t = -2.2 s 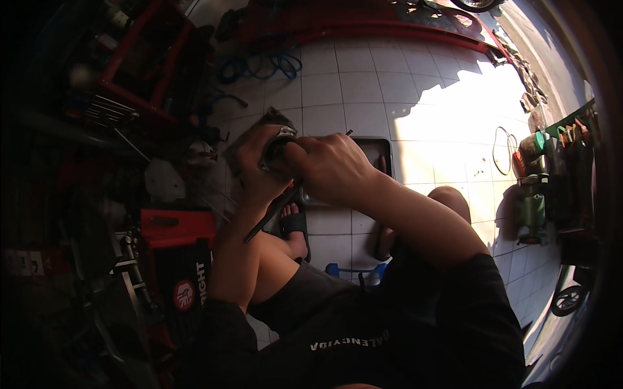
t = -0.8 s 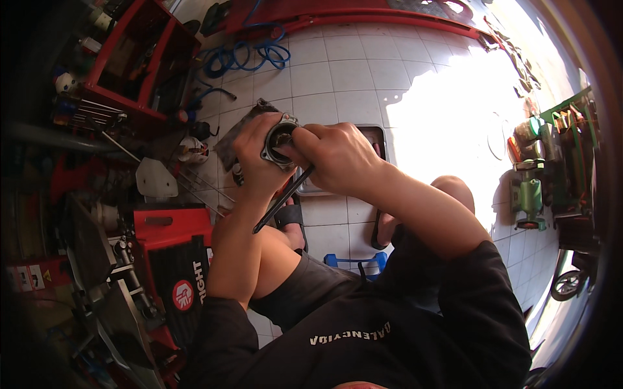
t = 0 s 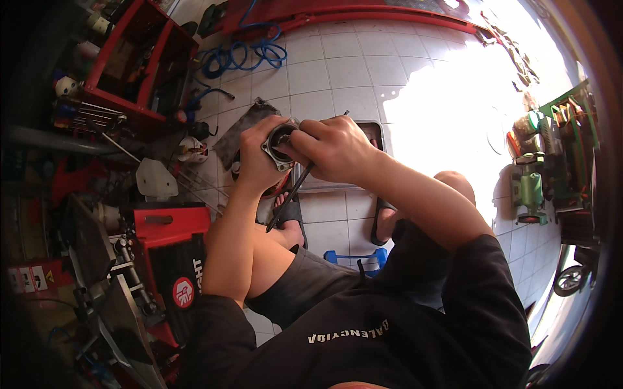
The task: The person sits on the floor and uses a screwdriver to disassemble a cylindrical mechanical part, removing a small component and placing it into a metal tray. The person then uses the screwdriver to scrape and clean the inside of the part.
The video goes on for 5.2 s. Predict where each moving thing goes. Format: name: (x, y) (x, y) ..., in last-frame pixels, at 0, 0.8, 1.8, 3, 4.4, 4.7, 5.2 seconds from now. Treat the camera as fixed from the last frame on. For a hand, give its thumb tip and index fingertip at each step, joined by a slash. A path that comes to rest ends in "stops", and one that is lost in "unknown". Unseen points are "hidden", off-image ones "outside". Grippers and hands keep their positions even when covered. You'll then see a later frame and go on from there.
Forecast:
cylindrical metal motor housing: (280, 144) (274, 158) (275, 135) (266, 144) (236, 153) (257, 152) (266, 149)
motor armature with shaft: (283, 140) hidden hidden hidden (283, 140) (273, 153) (270, 148)
long black screwdriver: (308, 170) (306, 173) (300, 148) (299, 170) (357, 189) (335, 194) (312, 185)
left hand: (302, 148)/(293, 128) (297, 165)/(293, 140) (291, 141)/(285, 122) (283, 142)/(270, 122) (261, 144)/(245, 127) (280, 149)/(266, 129) (287, 146)/(273, 128)
right hand: (293, 153)/(306, 147) (298, 167)/(296, 149) (296, 149)/(296, 134) (285, 160)/(280, 141) (315, 132)/(349, 142) (299, 156)/(329, 159) (286, 152)/(310, 157)

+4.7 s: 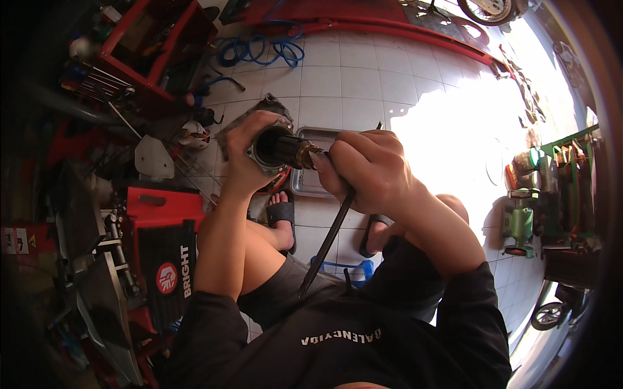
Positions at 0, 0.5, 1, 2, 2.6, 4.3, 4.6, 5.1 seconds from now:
cylindrical metal motor housing: (270, 147) (279, 146) (280, 151) (283, 160) (280, 137) (289, 138) (293, 138) (298, 150)
long black screwdriver: (348, 201) (324, 189) (307, 187) (295, 182) (298, 168) (304, 151) hidden hidden
left hand: (293, 148)/(284, 126) (301, 146)/(291, 126) (298, 147)/(288, 127) (303, 169)/(299, 144) (305, 141)/(288, 117) (302, 148)/(296, 133) (298, 146)/(290, 124) (315, 162)/(308, 133)
right hand: (318, 158)/(347, 167) (303, 152)/(327, 161) (296, 160)/(315, 161) (298, 171)/(294, 152) (290, 141)/(306, 142) (303, 148)/(299, 140) (306, 149)/(312, 140) (309, 159)/(306, 142)

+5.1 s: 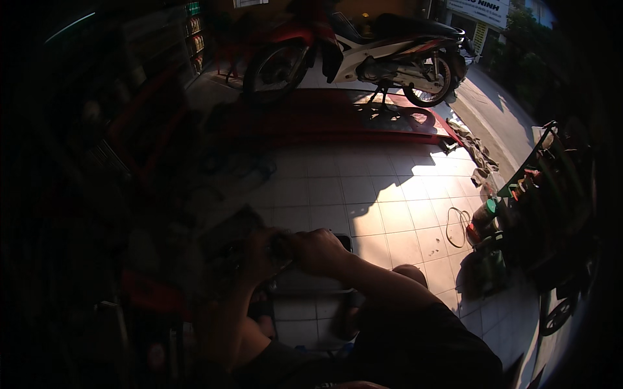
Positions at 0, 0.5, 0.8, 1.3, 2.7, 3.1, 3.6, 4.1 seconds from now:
cylindrical metal motor housing: (280, 249) (283, 243) (282, 244) (279, 243) (277, 238) (272, 236) (266, 233) (262, 231)
left hand: (294, 257)/(287, 236) (295, 245)/(287, 230) (291, 235)/(282, 228) (290, 237)/(282, 226) (291, 242)/(282, 224) (286, 239)/(278, 227) (283, 237)/(269, 223) (277, 230)/(268, 220)
right hand: (290, 254)/(286, 243) (298, 249)/(294, 240) (291, 250)/(292, 241) (290, 251)/(290, 238) (281, 243)/(281, 231) (285, 247)/(285, 227) (278, 250)/(275, 231) (276, 243)/(274, 225)

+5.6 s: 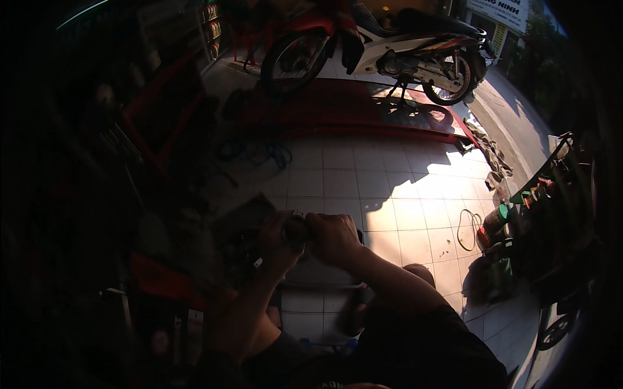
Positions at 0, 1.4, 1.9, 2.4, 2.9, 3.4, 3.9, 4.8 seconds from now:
cylindrical metal motor housing: (295, 230) (291, 237) (287, 239) (272, 230) (290, 237) (299, 237) (303, 235) (231, 230)
motor armature with shaft: hidden hidden hidden (271, 229) (293, 235) (301, 236) (334, 216) (384, 184)
long black screwdriver: hidden (298, 260) (305, 269) (320, 249) (312, 261) (323, 263) (321, 249) (436, 190)
left hand: (304, 232)/(295, 218) (310, 239)/(296, 226) (305, 247)/(296, 227) (296, 236)/(286, 219) (304, 240)/(297, 221) (310, 240)/(305, 220) (311, 236)/(308, 222) (251, 230)/(234, 212)
right hand: (306, 235)/(312, 228) (295, 250)/(306, 237) (304, 252)/(310, 247) (304, 244)/(319, 232) (298, 238)/(316, 241) (308, 237)/(324, 243) (310, 233)/(326, 238) (413, 169)/(402, 183)

